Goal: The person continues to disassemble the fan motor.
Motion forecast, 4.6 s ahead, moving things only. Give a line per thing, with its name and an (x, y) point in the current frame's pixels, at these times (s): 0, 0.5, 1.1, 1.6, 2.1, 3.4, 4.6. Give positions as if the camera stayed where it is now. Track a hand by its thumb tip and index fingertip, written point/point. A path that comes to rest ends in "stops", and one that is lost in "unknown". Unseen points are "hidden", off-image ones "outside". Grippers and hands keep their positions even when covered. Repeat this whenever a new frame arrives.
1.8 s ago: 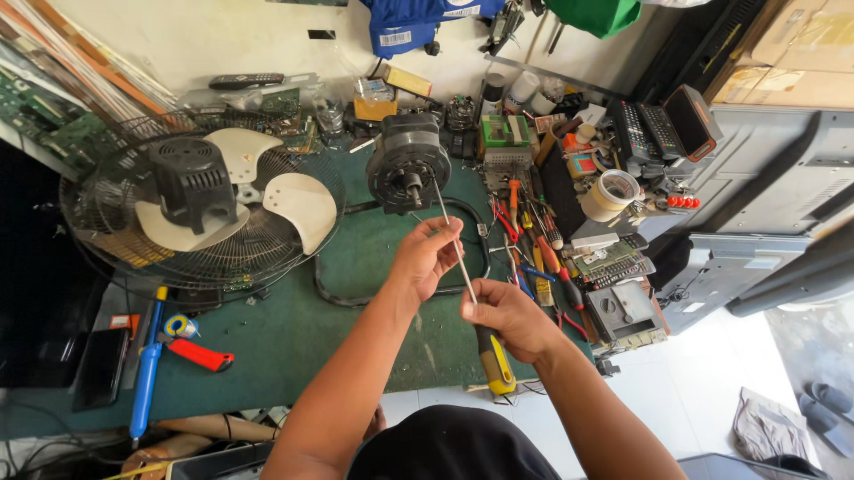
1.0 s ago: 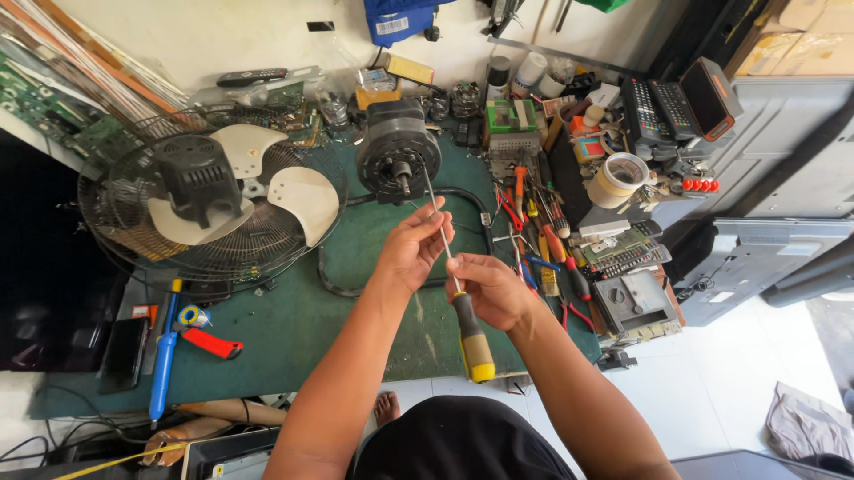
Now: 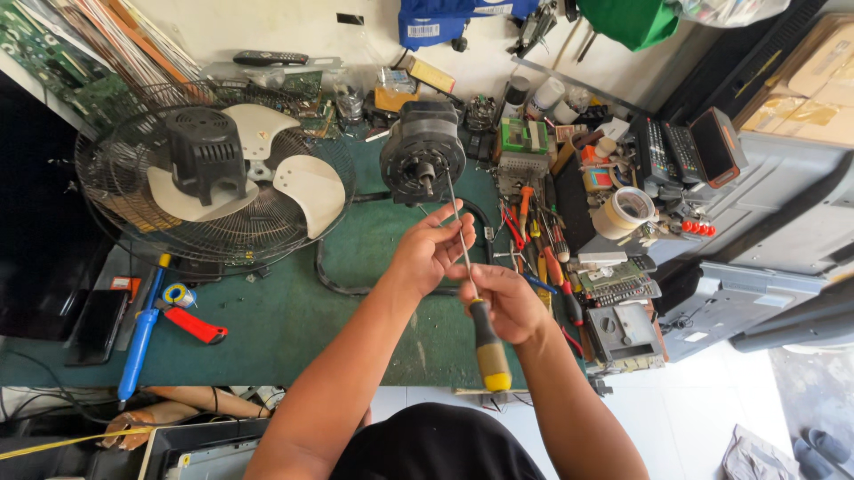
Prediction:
right hand: (475, 269)/(454, 280) (468, 276)/(460, 286) (470, 273)/(467, 287) (472, 280)/(469, 292) (470, 280)/(468, 294) (486, 291)/(448, 291) (467, 282)/(466, 293)

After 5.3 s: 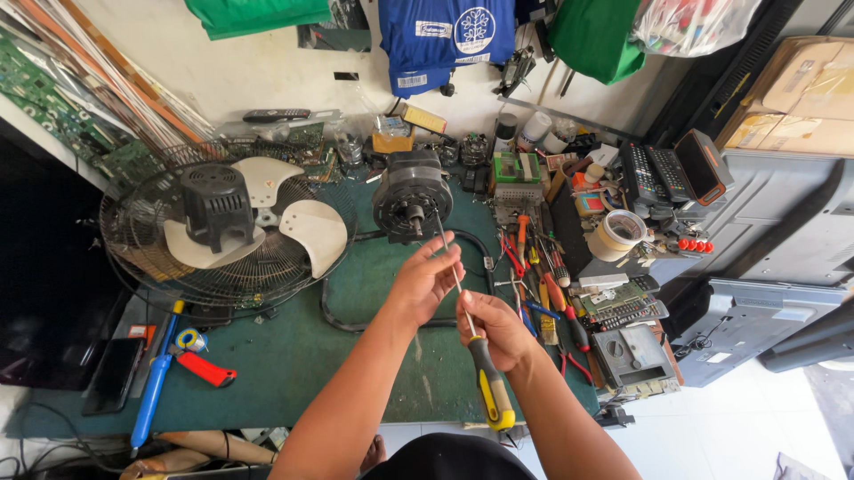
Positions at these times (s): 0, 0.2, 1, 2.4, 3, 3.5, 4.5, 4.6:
long screwdriver with yellow and black handle: (471, 329) (474, 329) (475, 341) (466, 397) (424, 369) (422, 344) (412, 348) (411, 347)
left hand: (453, 253)/(452, 245) (452, 255)/(452, 245) (436, 221)/(443, 219) (243, 344)/(249, 347) (395, 266)/(404, 259) (407, 250)/(406, 237) (401, 248)/(400, 234) (401, 248)/(400, 234)
right hand: (465, 301)/(455, 312) (467, 300)/(458, 311) (461, 295)/(453, 308) (444, 356)/(443, 371) (414, 313)/(403, 325) (405, 285)/(395, 302) stops

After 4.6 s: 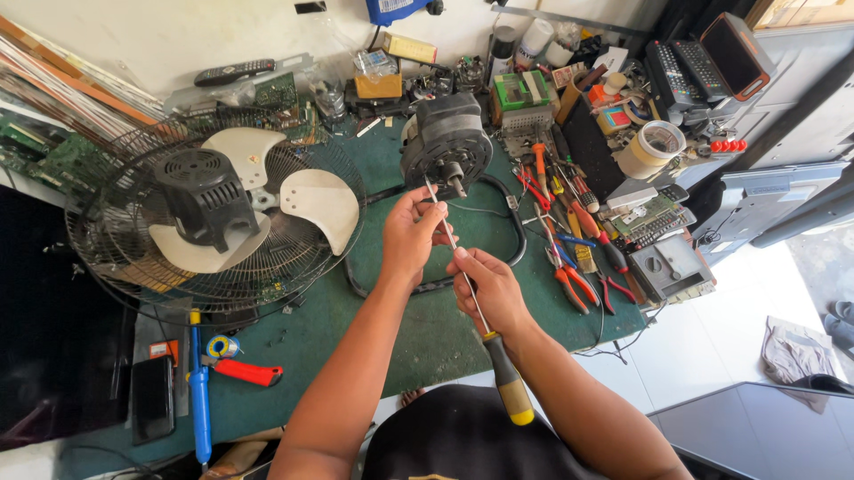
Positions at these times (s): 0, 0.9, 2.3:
left hand: (444, 213)/(435, 196) (439, 208)/(435, 195) (411, 190)/(405, 153)
right hand: (461, 258)/(450, 276) (462, 252)/(447, 269) (473, 344)/(455, 328)

